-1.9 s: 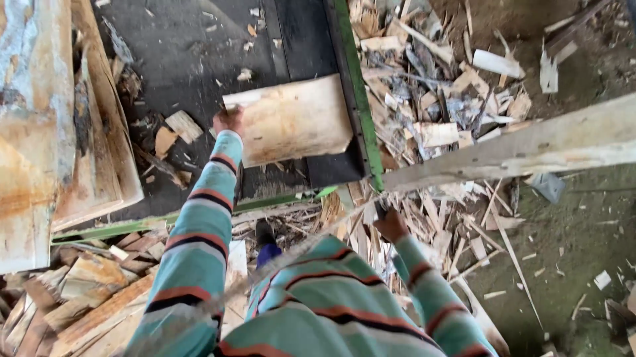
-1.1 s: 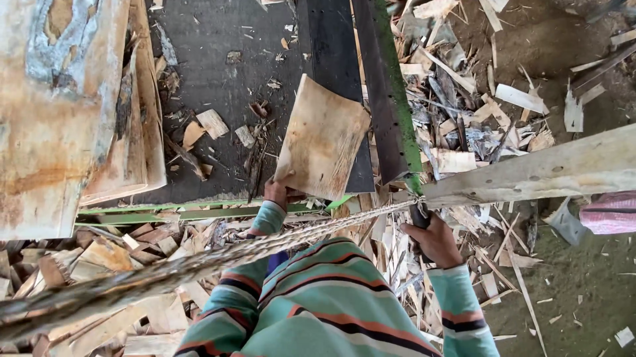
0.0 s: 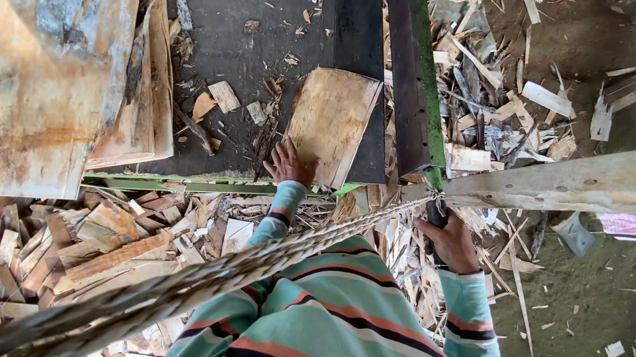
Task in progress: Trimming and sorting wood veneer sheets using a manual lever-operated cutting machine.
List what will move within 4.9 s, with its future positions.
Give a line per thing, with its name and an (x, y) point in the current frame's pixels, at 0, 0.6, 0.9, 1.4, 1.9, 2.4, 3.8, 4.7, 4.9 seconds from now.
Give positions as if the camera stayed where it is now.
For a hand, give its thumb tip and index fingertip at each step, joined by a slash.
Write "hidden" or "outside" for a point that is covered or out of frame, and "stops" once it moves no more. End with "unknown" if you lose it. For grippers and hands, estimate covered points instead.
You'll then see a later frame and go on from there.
small rectangular veneer sheet: (331, 126) (347, 120) (346, 112) (333, 109) (313, 121) (322, 113) (320, 107) (314, 122) (305, 118)
green cutter lever with dark blade and black handle: (415, 89) (413, 97) (415, 98) (393, 94) (394, 95) (403, 86) (396, 103) (405, 90) (407, 96)
left hand: (318, 161)/(287, 135) (330, 148)/(314, 141) (329, 138)/(319, 138) (315, 137)/(304, 134) (275, 120)/(263, 103) (285, 137)/(261, 127) (272, 102)/(267, 86) (287, 94)/(265, 58) (307, 161)/(273, 142)
right hand: (416, 220)/(425, 221) (414, 221)/(427, 213) (421, 220)/(432, 211) (390, 228)/(404, 221) (400, 220)/(413, 213) (405, 222)/(414, 219) (401, 224)/(416, 218) (407, 214)/(415, 215) (408, 213)/(417, 218)

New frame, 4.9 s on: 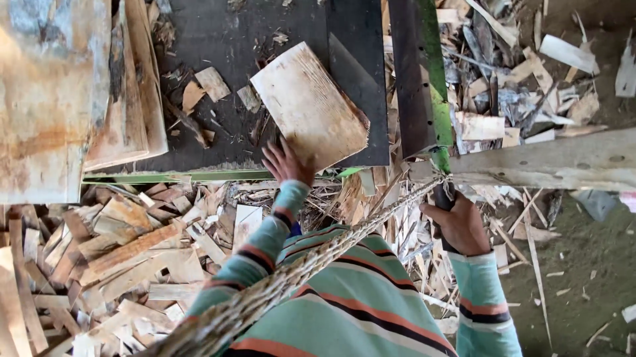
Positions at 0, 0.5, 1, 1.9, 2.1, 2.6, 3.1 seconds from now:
small rectangular veneer sheet: (310, 107) (323, 102) (321, 102) (347, 92) (354, 88) (360, 85) (359, 87)
left hand: (314, 152)/(278, 134) (316, 154)/(292, 142) (327, 165)/(326, 171) (335, 143)/(336, 143) (346, 141)/(337, 137) (340, 133)/(341, 130) (347, 136)/(340, 133)
right hand: (422, 207)/(432, 211) (427, 211)/(436, 209) (424, 211)/(437, 212) (429, 209)/(441, 197) (423, 210)/(435, 197) (424, 209)/(438, 193) (430, 215)/(447, 199)

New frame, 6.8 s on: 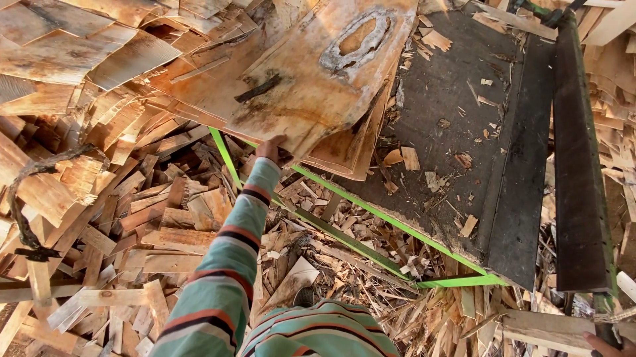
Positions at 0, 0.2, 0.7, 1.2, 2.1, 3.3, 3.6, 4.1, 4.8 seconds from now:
green cutter lever with dark blade and black handle: (581, 164) (577, 167) (566, 171) (556, 178) stops
long veneer sheet with oval knot hole: (323, 74) (340, 81) (369, 148) (359, 157) (359, 152) (340, 191) (339, 198) (345, 198) (342, 188)
grey ring-shaped bark knot: (356, 43) (368, 47) (384, 103) (384, 103) (384, 103) (368, 117) (372, 103) (450, 101) (431, 168)
dark narrow bark strip: (258, 89) (279, 100) (317, 194) (309, 187) hidden hidden hidden hidden hidden
left hand: (282, 133)/(285, 137) (316, 154)/(322, 152) (307, 262)/(314, 264) (304, 201)/(301, 199) (348, 224)/(329, 197) (309, 284)/(307, 278) (308, 290)/(304, 286) (301, 304)/(294, 302) (298, 280)/(288, 270)
right hand: (593, 326)/(601, 326) (578, 332)/(583, 332) (574, 327)/(587, 337) (570, 325)/(587, 334) (568, 336)/(594, 353) (359, 152)/(362, 155) (376, 136)/(375, 136) (473, 104)/(472, 106) (415, 200)/(432, 189)

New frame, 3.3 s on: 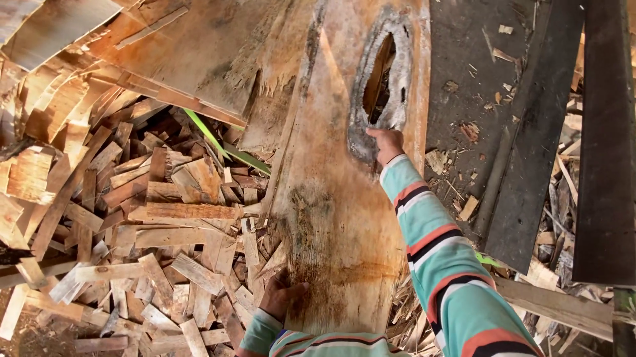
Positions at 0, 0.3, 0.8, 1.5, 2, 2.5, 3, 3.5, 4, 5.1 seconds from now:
long veneer sheet with oval knot hole: (343, 174) (341, 181) (348, 179) (345, 170) (344, 163) (353, 145) (377, 166) (520, 143) (431, 149) (450, 171)
grey ring-shaped bark knot: (381, 87) (388, 77) (496, 73) (463, 178) hidden hidden hidden hidden hidden hidden
left hand: (306, 283)/(304, 274) (305, 289)/(301, 282) (298, 298)/(291, 293) (293, 280)/(283, 263) (301, 283)/(301, 276) (312, 274)/(312, 272) (311, 252)/(307, 241) (384, 247)/(401, 248) (335, 249)/(345, 245) (368, 266)/(371, 260)
right hand: (367, 127)/(371, 129) (389, 114)/(388, 113) (525, 73)/(522, 75) (432, 199)/(455, 184) outside (374, 281)/(372, 275) (436, 298)/(417, 290) (461, 321)/(464, 304) (438, 295)/(458, 285) (445, 305)/(444, 294)

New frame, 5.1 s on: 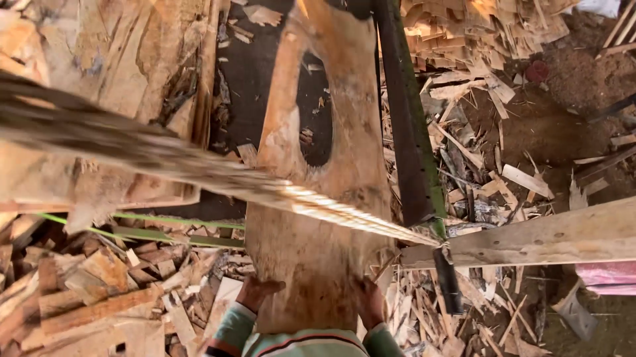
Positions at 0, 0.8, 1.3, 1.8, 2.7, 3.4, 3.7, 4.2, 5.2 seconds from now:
green cutter lever with dark blade and black handle: (410, 119) (415, 116) (401, 125) (388, 131) (408, 134) (430, 134) (424, 115) (414, 118) (414, 118)
long veneer sheet with oval knot hole: (320, 171) (338, 181) (330, 170) (327, 164) (332, 142) (329, 153) (330, 156) (328, 162) (326, 155)
left hand: (277, 284)/(278, 277) (307, 273)/(308, 270) (308, 266)/(304, 263) (310, 254)/(304, 252) (316, 211)/(312, 208) (305, 228)/(306, 227) (296, 250)/(298, 247) (298, 258)/(293, 253) (308, 244)/(316, 244)
right hand: (359, 286)/(357, 276) (449, 252)/(444, 247) (428, 256)/(429, 253) (408, 262)/(414, 256) (429, 257)/(433, 257) (435, 263)/(441, 261) (453, 248)/(432, 249) (363, 266)/(377, 252) (313, 287)/(315, 258)

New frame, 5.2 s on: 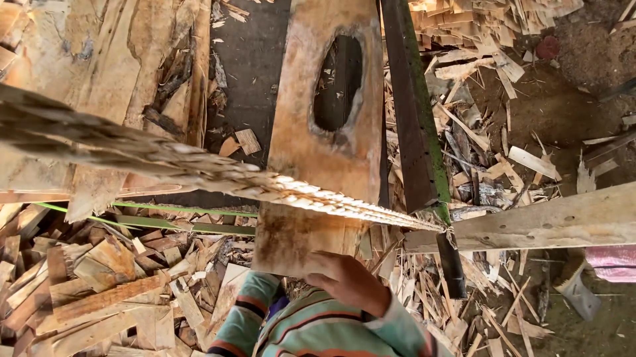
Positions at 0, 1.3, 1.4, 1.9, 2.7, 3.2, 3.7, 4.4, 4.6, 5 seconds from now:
green cutter lever with dark blade and black handle: (413, 109) (426, 114) (426, 113) (420, 112) (411, 130) (424, 125) (405, 138) (424, 101) (422, 103) (415, 102)
long veneer sheet with oval knot hole: (323, 144) (344, 153) (342, 155) (341, 144) (341, 151) (349, 121) (347, 124) (340, 143) (337, 155) (322, 151)
left hand: (308, 235)/(316, 234) (306, 251)/(304, 238) (304, 257)/(303, 241) (307, 236)/(304, 222) (318, 215)/(316, 207) (321, 184)/(321, 179) (320, 188)/(310, 177) (304, 246)/(308, 237) (298, 251)/(298, 244) (279, 230)/(280, 217)
right hand: (310, 281)/(312, 252) (449, 261)/(453, 241) (450, 260)/(454, 241) (447, 256)/(453, 236) (434, 264)/(445, 239) (437, 257)/(447, 238) (402, 265)/(415, 255) (453, 251)/(441, 257) (452, 254)/(443, 255) (455, 259)/(449, 251)

